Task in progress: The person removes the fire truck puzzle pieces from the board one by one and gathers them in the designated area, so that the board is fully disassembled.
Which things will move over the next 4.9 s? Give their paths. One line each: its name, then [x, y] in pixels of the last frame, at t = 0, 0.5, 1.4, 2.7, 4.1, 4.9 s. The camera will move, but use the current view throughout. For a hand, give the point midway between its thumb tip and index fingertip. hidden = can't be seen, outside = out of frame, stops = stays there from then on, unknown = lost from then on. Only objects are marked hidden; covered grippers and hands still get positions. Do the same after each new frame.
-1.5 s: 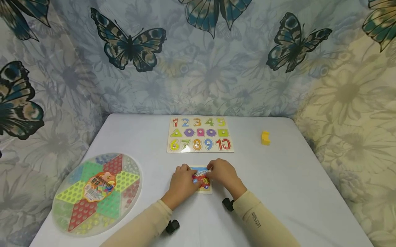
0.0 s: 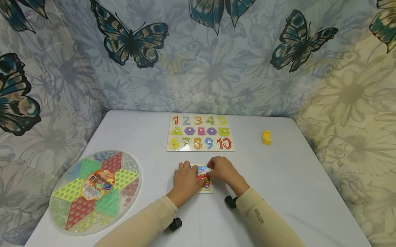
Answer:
blue puzzle piece with ladder and red tab: [205, 169] [206, 170] [206, 170] [226, 168] hidden [251, 170]
right hand: [213, 173] [213, 173] [213, 173] [235, 169] [230, 166] [208, 171]

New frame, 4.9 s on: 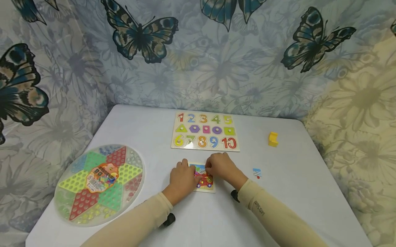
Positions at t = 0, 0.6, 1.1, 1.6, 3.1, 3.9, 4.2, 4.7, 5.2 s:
blue and green puzzle piece with side tabs: [201, 168] [205, 166] [241, 171] stops
corner puzzle piece with green tree: [193, 166] [193, 166] [193, 166] [193, 166] [193, 166] [225, 169] [224, 169] hidden hidden
left hand: [202, 177] [201, 176] [202, 177] [200, 179] [198, 180] [198, 183] [199, 183] [206, 184] [210, 185]
right hand: [212, 171] [218, 169] [254, 173] [248, 172] [204, 165] [234, 170] [233, 169] [220, 178] [218, 179]

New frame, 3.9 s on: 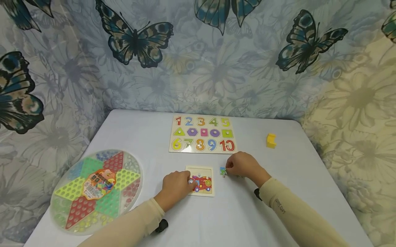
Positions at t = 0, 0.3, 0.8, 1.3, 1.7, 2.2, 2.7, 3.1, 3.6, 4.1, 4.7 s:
red puzzle piece with yellow hose reel: [208, 183] [208, 183] [208, 183] [208, 182] [208, 182] [220, 182] [258, 190] [261, 189] stops
left hand: [196, 186] [198, 186] [205, 187] [209, 188] [209, 188] [209, 188] [209, 187] [206, 187] [201, 188] stops
right hand: [233, 172] [231, 171] [219, 180] [216, 182] [216, 182] [230, 184] [269, 192] [272, 193] [259, 188] [209, 179] [209, 178]

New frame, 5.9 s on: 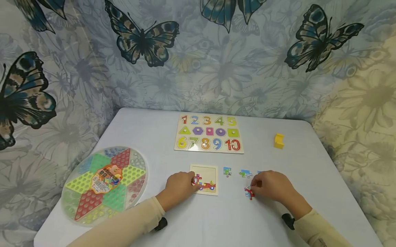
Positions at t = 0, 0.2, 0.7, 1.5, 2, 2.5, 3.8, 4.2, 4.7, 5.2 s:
puzzle piece with fire truck face: [197, 178] [197, 178] [197, 178] [203, 176] [229, 187] stops
corner puzzle piece with rear wheel: [212, 187] [212, 187] [212, 187] [212, 187] [212, 187] [212, 187] [212, 187] [211, 187] [210, 186] [220, 186]
left hand: [201, 187] [200, 188] [199, 189] [199, 190] [200, 189] [206, 186] stops
right hand: [259, 189] [251, 184] [209, 180] [214, 178] [241, 190] [232, 192] [219, 191] [219, 189] [219, 188] [231, 190]

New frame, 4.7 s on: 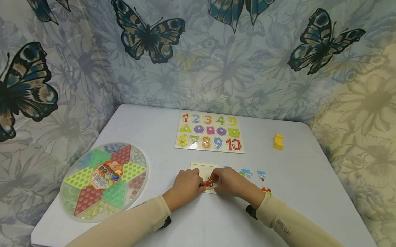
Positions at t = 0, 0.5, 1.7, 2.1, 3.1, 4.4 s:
corner puzzle piece with rear wheel: [211, 185] [221, 185] [267, 211] hidden hidden hidden
red edge puzzle piece with front wheel: [205, 185] [205, 185] [205, 185] [205, 185] [204, 185] [251, 213]
left hand: [210, 189] [209, 187] [202, 187] stops
right hand: [220, 187] [231, 189] [271, 213] [226, 193] [219, 187] [255, 207]

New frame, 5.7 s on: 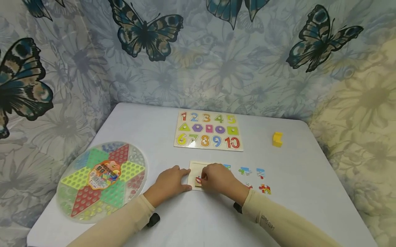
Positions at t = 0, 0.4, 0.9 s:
corner puzzle piece with truck bumper: [199, 181] [228, 192] [229, 208]
right hand: [210, 182] [238, 193] [240, 209]

